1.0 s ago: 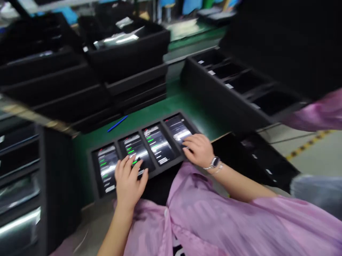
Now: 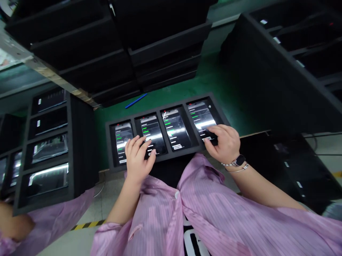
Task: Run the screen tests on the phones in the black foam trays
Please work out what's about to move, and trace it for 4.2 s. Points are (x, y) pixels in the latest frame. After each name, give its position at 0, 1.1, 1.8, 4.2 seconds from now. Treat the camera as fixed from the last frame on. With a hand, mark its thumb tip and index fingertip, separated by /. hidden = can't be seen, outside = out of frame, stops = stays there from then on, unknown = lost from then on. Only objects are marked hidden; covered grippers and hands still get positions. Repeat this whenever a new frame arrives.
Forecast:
black foam tray with four phones: (165, 132) (165, 132) (165, 132) (169, 119)
left hand: (153, 150)/(152, 142) (126, 167)/(119, 157) (158, 147)/(148, 128) (117, 147)/(102, 138)
right hand: (207, 138)/(208, 130) (179, 158)/(179, 140) (180, 137)/(178, 124) (225, 121)/(227, 111)

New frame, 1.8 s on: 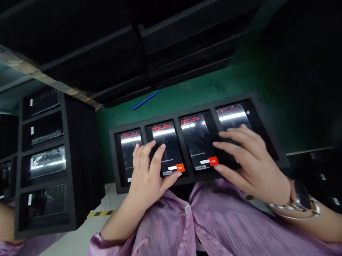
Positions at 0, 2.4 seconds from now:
left hand: (177, 170)/(165, 145) (124, 163)/(105, 151)
right hand: (214, 164)/(211, 145) (276, 136)/(275, 119)

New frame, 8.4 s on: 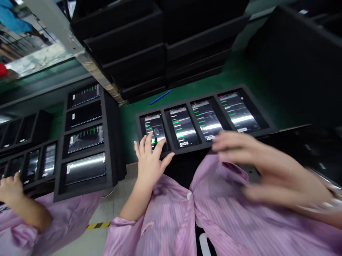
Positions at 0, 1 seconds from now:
left hand: (170, 152)/(164, 139) (183, 139)/(174, 128)
right hand: (234, 182)/(216, 157) (211, 133)/(208, 120)

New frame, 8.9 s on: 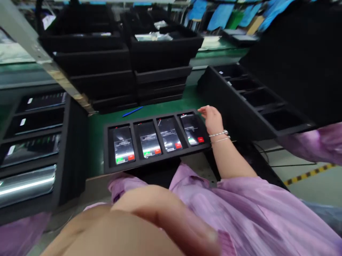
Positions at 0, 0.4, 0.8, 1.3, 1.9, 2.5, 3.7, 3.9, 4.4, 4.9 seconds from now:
right hand: (207, 103)/(200, 110) (182, 153)/(176, 145) (191, 136)/(191, 126) (195, 125)/(195, 121) (185, 149)/(185, 135) (192, 154)/(203, 135) (172, 160)/(172, 146) (175, 157)/(175, 144) (168, 155)/(168, 141) (192, 145)/(193, 132)

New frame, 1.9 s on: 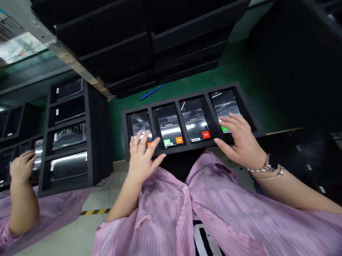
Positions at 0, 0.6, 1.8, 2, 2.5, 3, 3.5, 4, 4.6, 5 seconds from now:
left hand: (162, 154)/(158, 140) (140, 158)/(137, 147) (143, 149)/(133, 138) (155, 150)/(149, 140) (172, 145)/(165, 130) (144, 149)/(134, 138) (144, 147)/(137, 136) (147, 96)/(145, 98) (181, 91)/(177, 85) (205, 90)/(197, 82)
right hand: (215, 140)/(217, 123) (222, 145)/(247, 123) (195, 151)/(196, 134) (200, 149)/(201, 133) (191, 146)/(191, 128) (225, 135)/(228, 116) (231, 112)/(233, 94) (202, 81)/(208, 89) (239, 83)/(229, 88) (263, 108)/(253, 105)

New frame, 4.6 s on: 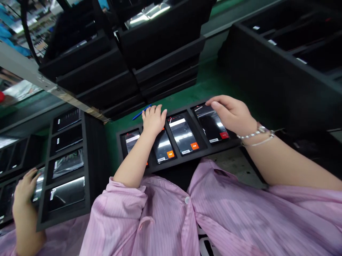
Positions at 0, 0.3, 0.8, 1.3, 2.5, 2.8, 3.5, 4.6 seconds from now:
left hand: (168, 110)/(165, 105) (189, 108)/(182, 100) (125, 170)/(118, 162) (117, 176)/(108, 163) (163, 160)/(156, 148) (164, 160)/(157, 150) (138, 170)/(127, 161) (107, 173)/(113, 168)
right hand: (211, 103)/(206, 106) (237, 121)/(230, 119) (224, 146)/(229, 130) (260, 120)/(253, 111) (217, 143)/(219, 127) (215, 143)/(226, 119) (186, 164)/(185, 143) (271, 111)/(270, 100)

